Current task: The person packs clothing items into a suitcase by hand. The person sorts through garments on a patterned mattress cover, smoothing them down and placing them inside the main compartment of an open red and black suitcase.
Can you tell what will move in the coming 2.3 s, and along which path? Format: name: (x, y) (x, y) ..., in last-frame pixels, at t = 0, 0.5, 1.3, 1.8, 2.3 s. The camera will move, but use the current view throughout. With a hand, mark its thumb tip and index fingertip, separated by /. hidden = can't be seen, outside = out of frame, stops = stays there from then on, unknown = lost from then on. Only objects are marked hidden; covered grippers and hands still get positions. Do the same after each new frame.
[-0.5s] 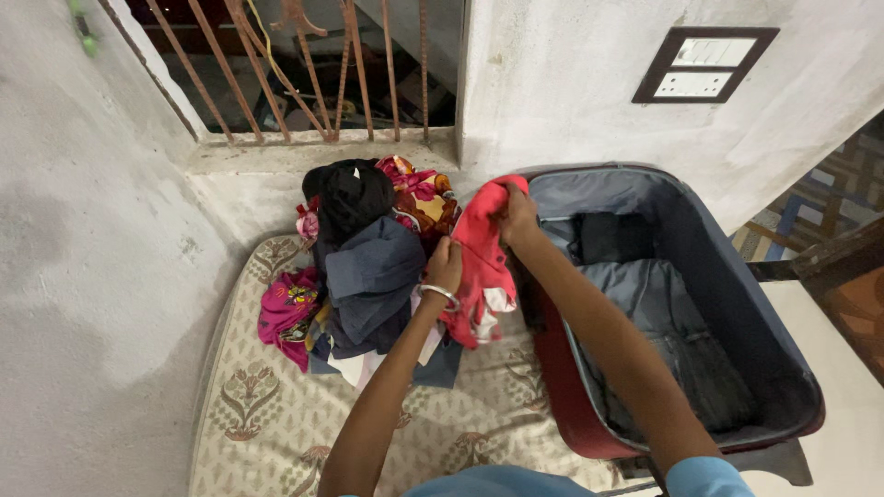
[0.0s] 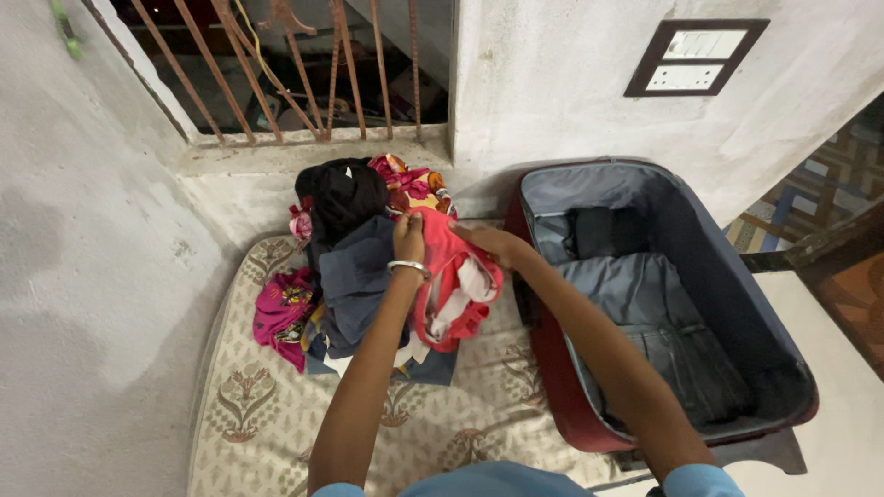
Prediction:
red and white garment: (452, 276) (473, 267) (462, 278) (473, 266) (473, 254)
left hand: (419, 214)/(423, 219) (460, 244)/(447, 226) (433, 221)/(435, 235) (459, 293)/(443, 284) (429, 223)/(434, 229)
right hand: (454, 229)/(454, 243) (490, 188)/(485, 198) (467, 253)/(459, 235) (505, 204)/(496, 197) (537, 194)/(538, 191)

